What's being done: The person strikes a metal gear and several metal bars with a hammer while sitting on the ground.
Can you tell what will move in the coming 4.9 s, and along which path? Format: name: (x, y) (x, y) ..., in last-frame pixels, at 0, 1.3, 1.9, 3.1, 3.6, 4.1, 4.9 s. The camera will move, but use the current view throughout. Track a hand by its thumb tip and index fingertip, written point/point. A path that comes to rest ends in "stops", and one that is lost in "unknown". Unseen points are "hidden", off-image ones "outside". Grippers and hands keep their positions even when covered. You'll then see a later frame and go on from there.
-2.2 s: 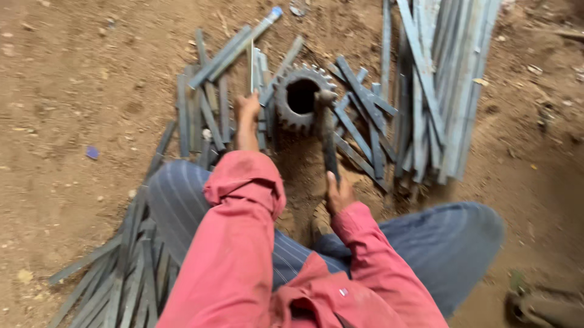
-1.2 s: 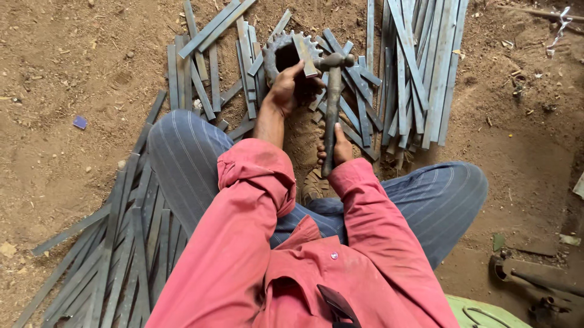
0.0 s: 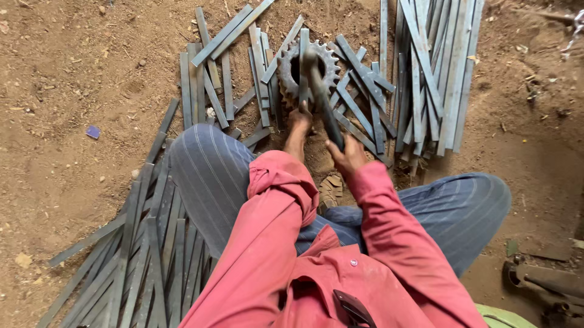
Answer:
ball-peen hammer with dark handle: (322, 98) (344, 96) (340, 104) (357, 56) (356, 76) (348, 100) (354, 104)
short flat metal bar: (304, 71) (310, 47) (309, 70) (309, 72) (308, 81) (321, 59) (316, 64)
left hand: (304, 99)/(308, 114) (307, 73)/(310, 82) (306, 76)/(313, 82) (308, 102)/(312, 118) (306, 107)/(311, 121) (315, 63)/(327, 76) (312, 83)/(324, 96)
right hand: (331, 137)/(338, 135) (342, 136)/(346, 141) (340, 142)/(344, 148) (345, 129)/(346, 126) (349, 133)/(354, 136) (346, 142)/(355, 142) (344, 147)/(349, 154)

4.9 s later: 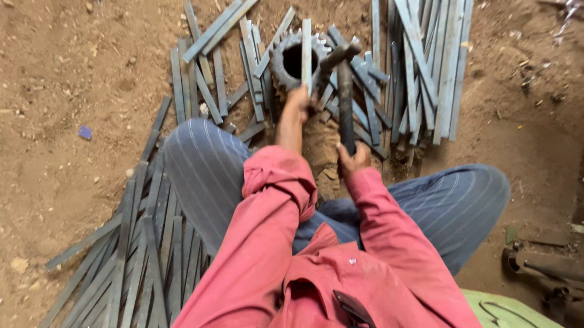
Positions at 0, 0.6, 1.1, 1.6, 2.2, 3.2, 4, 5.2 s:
ball-peen hammer with dark handle: (346, 98) (342, 73) (337, 60) (329, 92) (334, 94) (331, 105) (333, 100) (336, 97)
short flat metal bar: (307, 58) (305, 66) (301, 71) (306, 48) (300, 48) hidden hidden hidden
short flat metal bar: hidden hidden hidden hidden hidden hidden (260, 25) (308, 42)
left hand: (303, 78)/(316, 91) (303, 92)/(309, 109) (299, 99)/(306, 110) (299, 49)/(313, 65) (312, 68)/(310, 66) (255, 107)/(248, 106) (266, 59)/(262, 60) (309, 52)/(317, 54)
right hand: (337, 142)/(342, 149) (342, 132)/(353, 122) (332, 114)/(344, 108) (330, 139)/(341, 137) (332, 139)/(336, 140) (333, 149)/(343, 146) (331, 140)/(332, 147) (335, 140)/(337, 144)

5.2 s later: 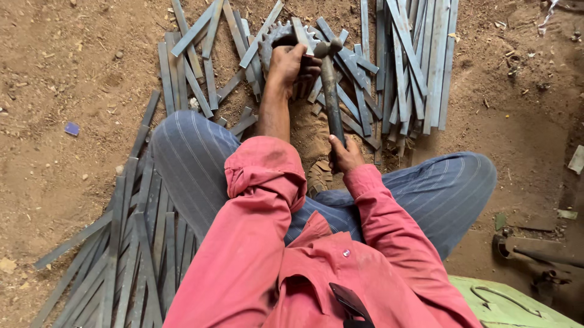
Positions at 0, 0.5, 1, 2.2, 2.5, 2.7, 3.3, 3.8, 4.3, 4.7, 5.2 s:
ball-peen hammer with dark handle: (331, 93) (329, 98) (450, 160) (333, 79) (322, 92) (324, 93) (322, 93) (325, 93) (327, 91) (332, 85) (331, 39)
short flat metal bar: (302, 38) (295, 45) (298, 50) (281, 58) (281, 44) outside (283, 51) (287, 40) (287, 50) (289, 54) (290, 58)
left hand: (302, 48)/(311, 50) (292, 74)/(286, 75) (290, 89)/(286, 101) (285, 92)/(276, 100) (283, 63)/(285, 63) (288, 37)/(287, 29) (289, 65)/(295, 68) (295, 53)/(292, 62) (295, 77)/(301, 84) (293, 85)/(299, 97) (294, 89)/(298, 103)
right hand: (331, 136)/(333, 140) (329, 146)/(336, 144) (349, 138)/(356, 134) (333, 126)/(342, 126) (325, 139)/(337, 135) (324, 138)/(338, 131) (323, 139)/(336, 134) (326, 140)/(339, 133) (329, 142)/(336, 146) (327, 141)/(335, 135) (326, 113)/(328, 115)

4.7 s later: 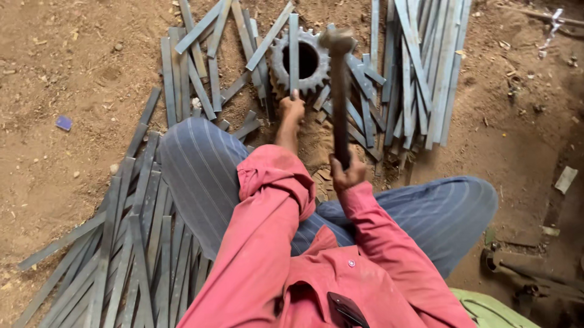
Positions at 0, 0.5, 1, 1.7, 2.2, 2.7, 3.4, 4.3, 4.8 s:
ball-peen hammer with dark handle: (339, 98) (345, 55) (317, 66) (331, 88) (333, 85) (332, 85) (337, 88) (342, 91) (332, 103)
short flat metal bar: (294, 56) (294, 61) (293, 67) (299, 47) (305, 38) (301, 38) (305, 38) (307, 40) outside
left hand: (296, 89)/(301, 102) (297, 94)/(300, 108) (293, 102)/(297, 115) (295, 53)/(306, 68) (301, 39)/(320, 48) (298, 49)/(305, 56) (298, 67)/(302, 82) (296, 81)/(291, 83) (309, 48)/(294, 53)
right hand: (331, 157)/(340, 150) (334, 132)/(335, 133) (321, 119)/(328, 119) (335, 135)/(345, 135) (336, 132)/(340, 137) (335, 134)/(340, 137) (338, 137)/(338, 139) (340, 141)/(347, 136) (333, 145)/(340, 145)

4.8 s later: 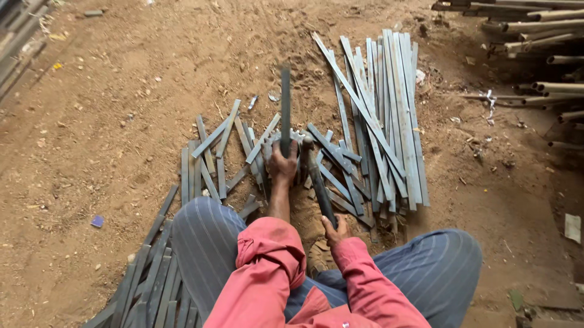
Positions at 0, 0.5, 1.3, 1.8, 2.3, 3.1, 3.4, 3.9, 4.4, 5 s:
ball-peen hammer with dark handle: (318, 182) (315, 185) (312, 179) (313, 173) (314, 173) (315, 177) (309, 156) (310, 168) (313, 168) (316, 171)
short flat metal bar: (286, 111) (278, 150) (284, 142) (282, 137) (282, 136) (282, 150) (283, 153) (284, 151) (282, 133) (287, 145)
left hand: (293, 144)/(284, 149) (283, 158)/(286, 158) (281, 145)/(289, 159) (279, 138)/(288, 147) (275, 138)/(290, 144) (285, 171)/(293, 181) (284, 176)/(293, 189) (290, 171)/(287, 177) (279, 138)/(288, 143) (281, 155)/(290, 163)
right hand: (324, 218)/(331, 218) (320, 221)/(327, 220) (316, 215)/(323, 223) (317, 212)/(323, 219) (318, 213)/(324, 218) (317, 217)/(322, 224) (310, 203)/(315, 202) (315, 206)/(324, 207) (319, 204)/(324, 215) (319, 207)/(321, 215)

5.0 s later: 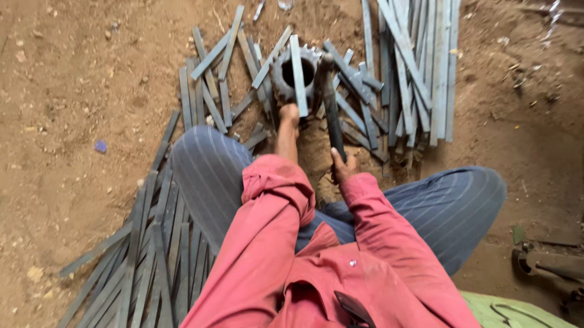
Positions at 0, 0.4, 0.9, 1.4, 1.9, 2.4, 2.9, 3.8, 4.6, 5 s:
ball-peen hammer with dark handle: (331, 108) (330, 106) (327, 108) (329, 107) (329, 104) (330, 105) (328, 109) (329, 114) (338, 119) (350, 140)
short flat metal bar: (298, 76) (302, 18) (290, 68) (288, 64) (296, 59) (298, 58) (292, 68) (293, 74) hidden hidden
left hand: (291, 88)/(301, 97) (295, 56)/(299, 63) (302, 82)/(302, 91) (284, 68)/(292, 75) (294, 64)/(310, 66) (296, 61)/(302, 75) (296, 83)/(310, 83) (293, 101)/(303, 115) (274, 90)/(266, 103) (234, 114)/(230, 114)
right hand: (332, 149)/(333, 157) (332, 147)/(333, 156) (329, 147)/(331, 157) (330, 149)/(333, 158) (329, 148)/(332, 155) (331, 148)/(332, 154) (329, 150)/(331, 159) (332, 153)/(336, 161) (349, 161)/(358, 145) (360, 180)/(365, 160)

